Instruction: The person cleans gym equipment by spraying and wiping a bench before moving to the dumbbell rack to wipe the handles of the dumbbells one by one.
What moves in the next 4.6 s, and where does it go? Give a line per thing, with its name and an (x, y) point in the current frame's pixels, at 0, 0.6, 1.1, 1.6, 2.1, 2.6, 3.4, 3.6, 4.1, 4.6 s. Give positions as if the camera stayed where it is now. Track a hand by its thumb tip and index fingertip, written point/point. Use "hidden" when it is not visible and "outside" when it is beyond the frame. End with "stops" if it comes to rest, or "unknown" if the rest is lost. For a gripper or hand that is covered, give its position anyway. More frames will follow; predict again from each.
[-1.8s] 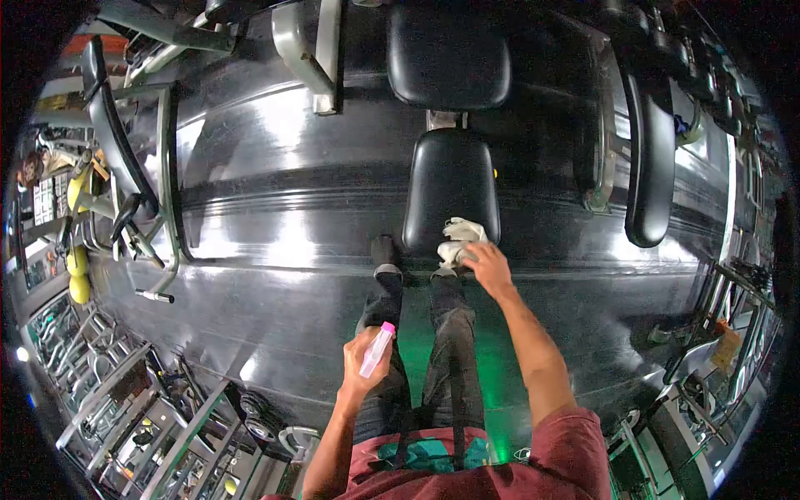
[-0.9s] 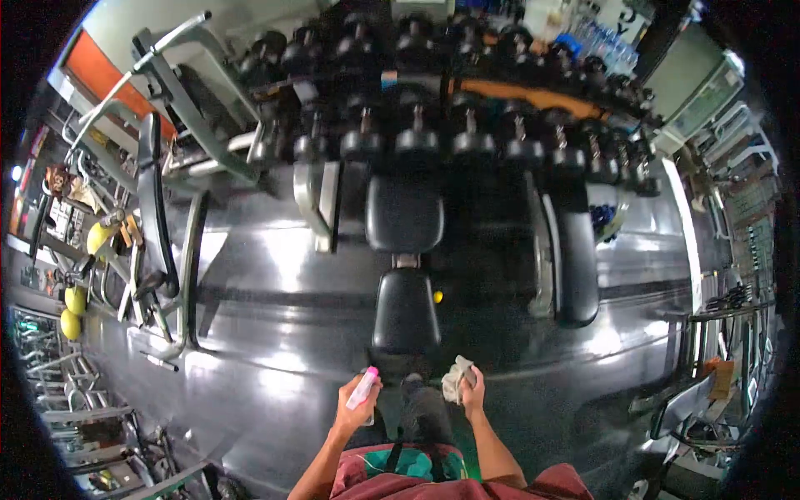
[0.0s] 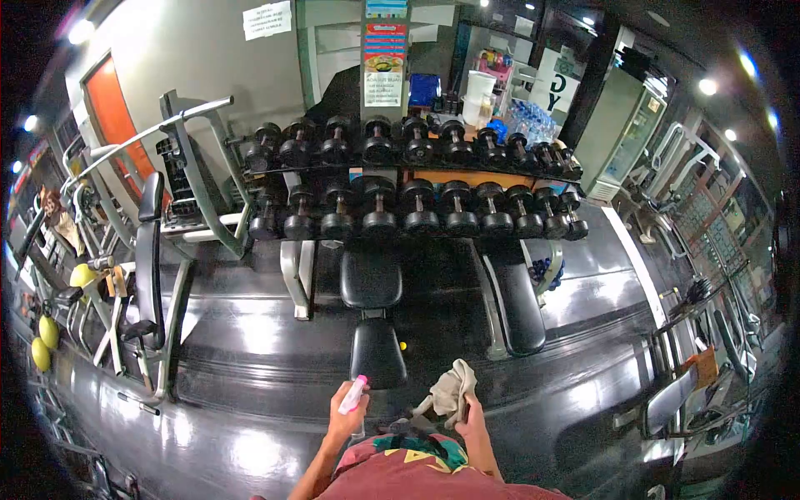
clear spray bottle with pink nozzle: (354, 401) (410, 347) (429, 333) (420, 264) (402, 230) (390, 191) (386, 182) (382, 177) (368, 154) (376, 134)
beige cleaning cloth: (450, 391) (498, 346) (488, 317) (489, 245) (463, 218) (442, 182) (438, 176) (439, 168) (432, 156) (438, 163)
left hand: (368, 398)/(367, 390) (421, 340)/(419, 334) (438, 325)/(434, 320) (428, 258)/(425, 254) (409, 225)/(406, 223) (395, 187)/(394, 188) (390, 177)/(390, 180) (388, 172)/(387, 176) (376, 152)/(376, 153) (384, 133)/(382, 131)
right hand: (466, 390)/(457, 384) (506, 348)/(501, 342) (498, 314)/(490, 316) (500, 253)/(494, 247) (471, 217)/(463, 215) (448, 179)/(440, 178) (442, 175)/(433, 174) (444, 167)/(434, 165) (439, 156)/(430, 153) (444, 163)/(439, 159)

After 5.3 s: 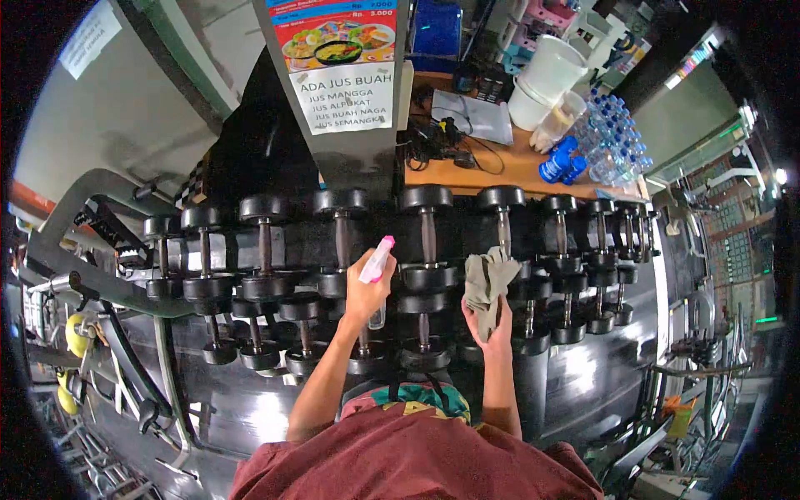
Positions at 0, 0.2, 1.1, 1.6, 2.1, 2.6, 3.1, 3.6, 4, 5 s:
clear spray bottle with pink nozzle: (376, 269) (393, 239) (398, 258) (417, 283) (418, 282) (420, 281) (424, 283) (416, 287) (400, 342) (438, 314)
beige cleaning cloth: (489, 285) (490, 248) (403, 192) (451, 194) (429, 179) (398, 187) (450, 188) (473, 233) (494, 312) (499, 241)
left hand: (393, 259)/(391, 265) (408, 230)/(403, 228) (412, 246)/(409, 250) (432, 279)/(430, 275) (432, 273)/(429, 271) (432, 270)/(431, 267) (435, 275)/(433, 272) (430, 279)/(427, 275) (417, 334)/(416, 332) (452, 313)/(445, 294)
right hand: (500, 291)/(487, 276) (502, 255)/(488, 244) (420, 203)/(406, 188) (457, 203)/(457, 197) (442, 198)/(436, 178) (389, 210)/(387, 205) (454, 202)/(456, 187) (477, 237)/(477, 232) (502, 319)/(499, 310) (510, 246)/(502, 237)

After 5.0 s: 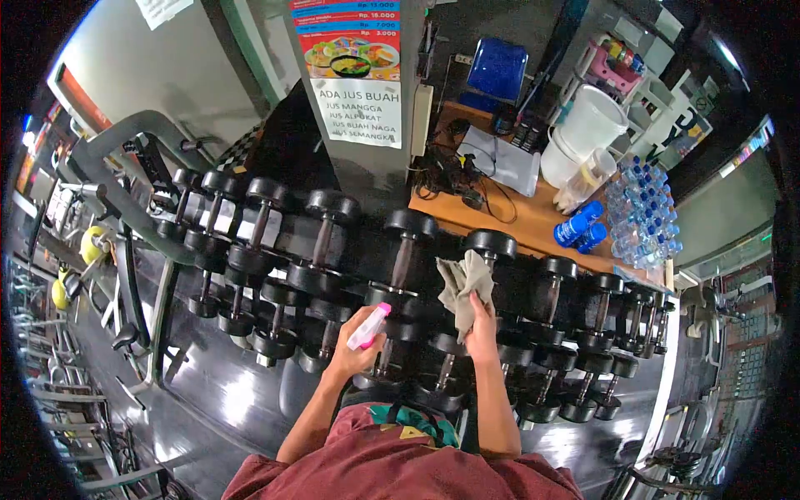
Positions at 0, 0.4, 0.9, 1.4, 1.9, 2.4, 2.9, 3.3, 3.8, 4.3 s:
clear spray bottle with pink nozzle: (368, 332) (382, 306) (382, 305) (383, 305) (385, 307) (381, 307) (382, 309) (383, 309) (367, 310) (348, 316)
beige cleaning cloth: (465, 285) (435, 191) (423, 193) (390, 205) (445, 243) (388, 205) (388, 210) (431, 214) (427, 271) (416, 258)
left hand: (382, 337)/(382, 316) (391, 315)/(395, 289) (392, 312)/(397, 291) (391, 311)/(397, 290) (391, 312)/(399, 289) (388, 315)/(399, 291) (389, 317)/(398, 293) (391, 316)/(401, 291) (376, 316)/(382, 293) (360, 322)/(366, 299)
right hand: (473, 292)/(472, 282) (440, 199)/(443, 196) (428, 188)/(421, 187) (409, 206)/(394, 198) (442, 257)/(446, 252) (399, 223)/(385, 214) (373, 230)/(374, 230) (432, 242)/(428, 224) (432, 266)/(437, 266) (423, 246)/(426, 251)

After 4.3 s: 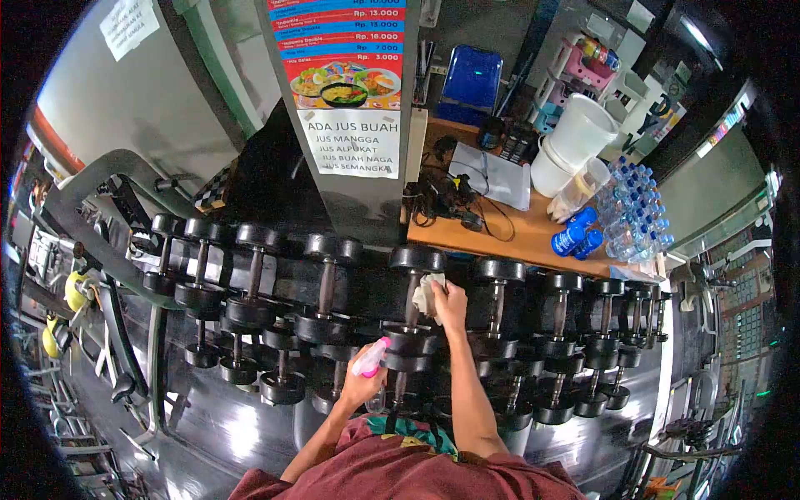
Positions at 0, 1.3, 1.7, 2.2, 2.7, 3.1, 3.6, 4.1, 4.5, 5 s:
clear spray bottle with pink nozzle: (371, 365) (350, 376) (351, 380) (352, 378) (356, 372) (374, 366) (381, 361) (384, 356) (387, 346) (381, 356)
beige cleaning cloth: (429, 294) (430, 278) (460, 297) (430, 281) (447, 316) (485, 344) (497, 350) (503, 349) (484, 319) (415, 281)
left hand: (384, 370)/(387, 346) (360, 381)/(362, 354) (370, 380)/(364, 372) (369, 373)/(365, 369) (378, 373)/(370, 363) (391, 370)/(384, 360) (392, 363)/(386, 357) (392, 356)/(386, 353) (396, 344)/(392, 338) (390, 354)/(390, 351)
right hand: (435, 282)/(437, 285) (447, 273)/(434, 265) (472, 292)/(470, 278) (424, 282)/(438, 272) (455, 328)/(453, 302) (514, 344)/(499, 323) (522, 351)/(508, 335) (526, 348)/(513, 332) (505, 316)/(493, 303) (418, 299)/(407, 284)

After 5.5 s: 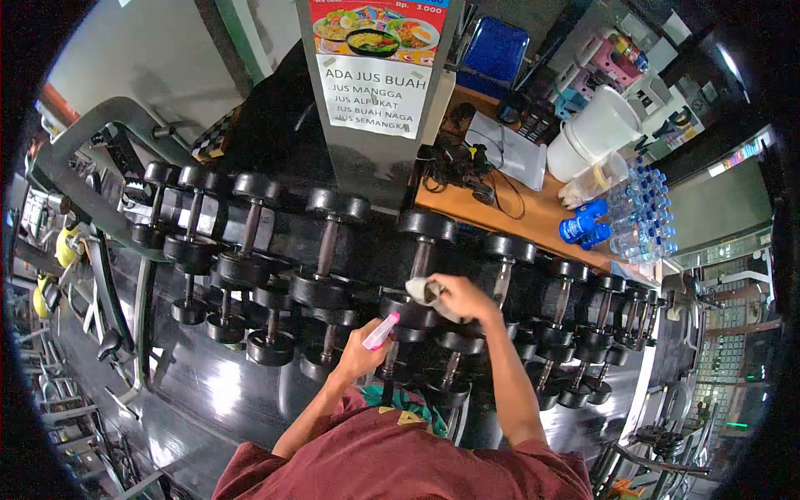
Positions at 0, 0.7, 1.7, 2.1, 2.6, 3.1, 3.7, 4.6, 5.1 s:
clear spray bottle with pink nozzle: (379, 336) (398, 344) (399, 345) (397, 342) (382, 349) (370, 349) (372, 371) (376, 386) (373, 371)
beige cleaning cloth: (428, 294) (392, 284) (445, 296) (422, 290) (372, 279) (448, 304) (430, 316) (487, 375) (465, 323)
left hand: (390, 338)/(389, 334) (398, 353)/(410, 337) (404, 355)/(412, 337) (401, 355)/(409, 336) (386, 360)/(395, 341) (381, 356)/(383, 348) (386, 371)/(388, 362) (390, 380)/(389, 366) (387, 368)/(387, 360)
right hand: (443, 295)/(428, 280) (402, 284)/(399, 275) (450, 292)/(448, 279) (428, 291)/(432, 280) (382, 291)/(381, 275) (462, 306)/(466, 288) (452, 311)/(465, 298) (494, 380)/(494, 365) (456, 339)/(470, 323)

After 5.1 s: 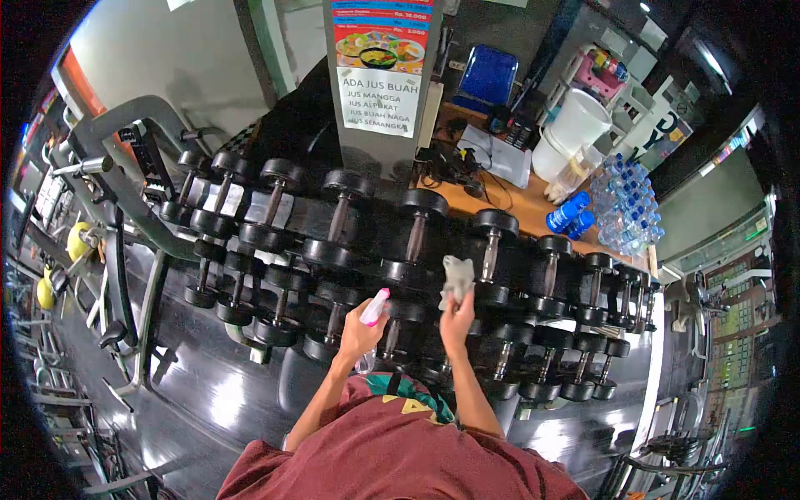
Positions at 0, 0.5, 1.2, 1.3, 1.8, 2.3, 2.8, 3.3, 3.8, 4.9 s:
clear spray bottle with pink nozzle: (371, 316) (338, 322) (350, 310) (352, 310) (352, 309) (345, 314) (341, 320) (343, 322) (346, 323) (320, 326)
beige cleaning cloth: (456, 280) (386, 262) (418, 276) (429, 279) (412, 267) (391, 256) (376, 274) (427, 275) (412, 312) (374, 283)
left hand: (385, 312)/(385, 306) (352, 315)/(352, 312) (363, 308)/(364, 306) (363, 310)/(365, 307) (366, 310)/(367, 305) (357, 315)/(361, 310) (353, 323)/(357, 319) (357, 323)/(360, 319) (362, 325)/(364, 316) (336, 323)/(337, 314)
right hand: (448, 295)/(461, 282) (373, 284)/(372, 271) (433, 293)/(434, 268) (434, 298)/(441, 276) (418, 283)/(422, 263) (366, 275)/(368, 269) (385, 289)/(373, 280) (437, 294)/(442, 273) (425, 304)/(415, 300) (385, 281)/(383, 277)

